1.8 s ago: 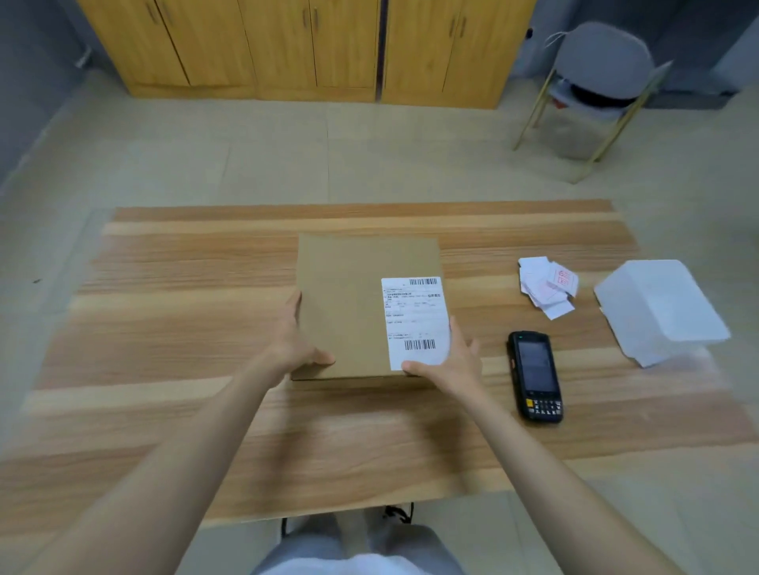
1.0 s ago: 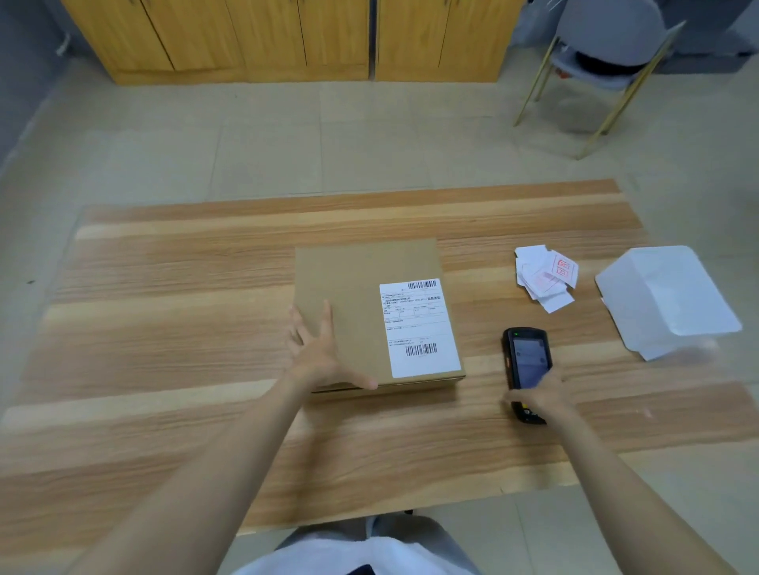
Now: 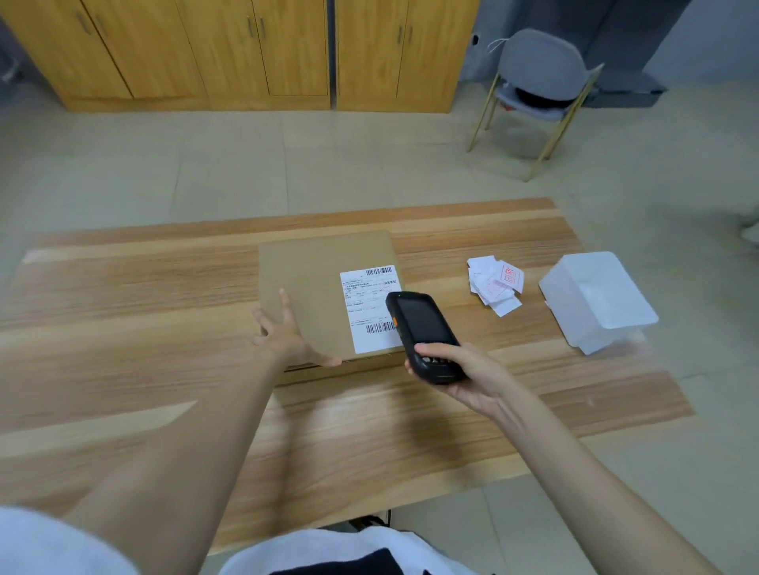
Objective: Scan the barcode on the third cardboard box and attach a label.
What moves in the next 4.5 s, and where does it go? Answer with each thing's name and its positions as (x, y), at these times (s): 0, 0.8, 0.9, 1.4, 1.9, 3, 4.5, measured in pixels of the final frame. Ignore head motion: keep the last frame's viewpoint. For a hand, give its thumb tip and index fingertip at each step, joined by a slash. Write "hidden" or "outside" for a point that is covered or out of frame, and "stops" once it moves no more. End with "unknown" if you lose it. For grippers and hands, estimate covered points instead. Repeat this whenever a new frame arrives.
black handheld barcode scanner: (425, 337) (418, 405) (419, 401) (435, 378) (451, 369) (458, 380) (458, 380)
left hand: (340, 361)/(277, 288) (345, 388)/(278, 304) (343, 387)/(278, 305) (342, 374)/(281, 297) (340, 361)/(282, 293) (348, 354)/(291, 292) (374, 259)/(368, 248)
right hand: (415, 354)/(407, 345) (407, 432)/(403, 408) (406, 431)/(406, 402) (414, 401)/(425, 378) (434, 391)/(453, 372) (488, 301)/(498, 286) (401, 237)/(390, 227)

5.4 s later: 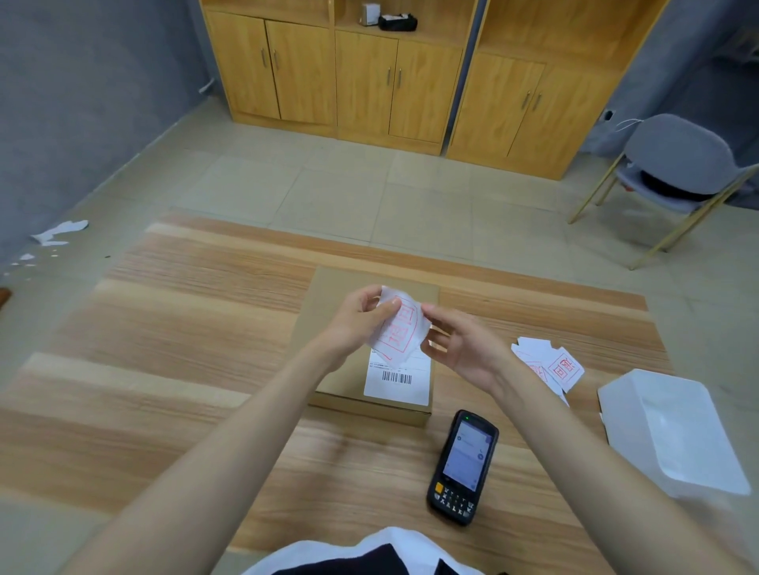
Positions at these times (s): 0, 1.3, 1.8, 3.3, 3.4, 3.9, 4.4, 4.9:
white sticker label with red print: (398, 326) (439, 303) (419, 312) (509, 343) (483, 329) (402, 347) (401, 362) (381, 380)
white sticker backing paper: hidden (481, 311) (548, 367) hidden hidden hidden hidden hidden
left hand: (399, 300)/(404, 302) (424, 303)/(419, 318) (415, 306)/(412, 322) (506, 331)/(501, 331) (475, 324)/(472, 306) (397, 339)/(390, 334) (386, 357)/(386, 354) (355, 371)/(353, 369)
right hand: (418, 309)/(411, 309) (509, 315)/(506, 316) (580, 361)/(576, 364) (530, 377)/(540, 364) (480, 361)/(494, 350) (426, 334)/(417, 327) (417, 372)/(433, 336) (398, 396)/(395, 377)

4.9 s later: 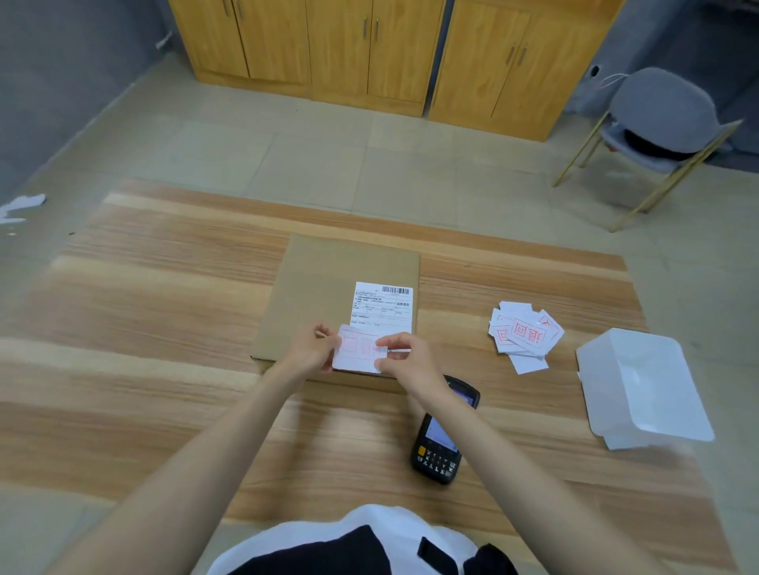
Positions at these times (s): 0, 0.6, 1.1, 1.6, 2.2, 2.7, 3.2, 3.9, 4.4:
flat cardboard box with shipping label: (344, 308) (344, 308) (344, 308) (344, 308) (344, 308) (342, 303) (276, 286) outside outside
white sticker label with red print: (361, 350) (321, 340) (321, 340) (322, 342) (323, 343) (322, 343) (265, 332) outside outside
left hand: (334, 342)/(332, 340) (306, 329)/(304, 331) (296, 332)/(297, 332) (306, 339)/(312, 315) (312, 360)/(307, 319) (302, 357)/(271, 308) (244, 357)/(213, 313) outside outside
right hand: (379, 365)/(375, 346) (340, 325)/(353, 322) (348, 349)/(351, 327) (345, 348)/(335, 330) (333, 359)/(334, 325) (365, 348)/(410, 313) (320, 326)/(346, 282) outside outside

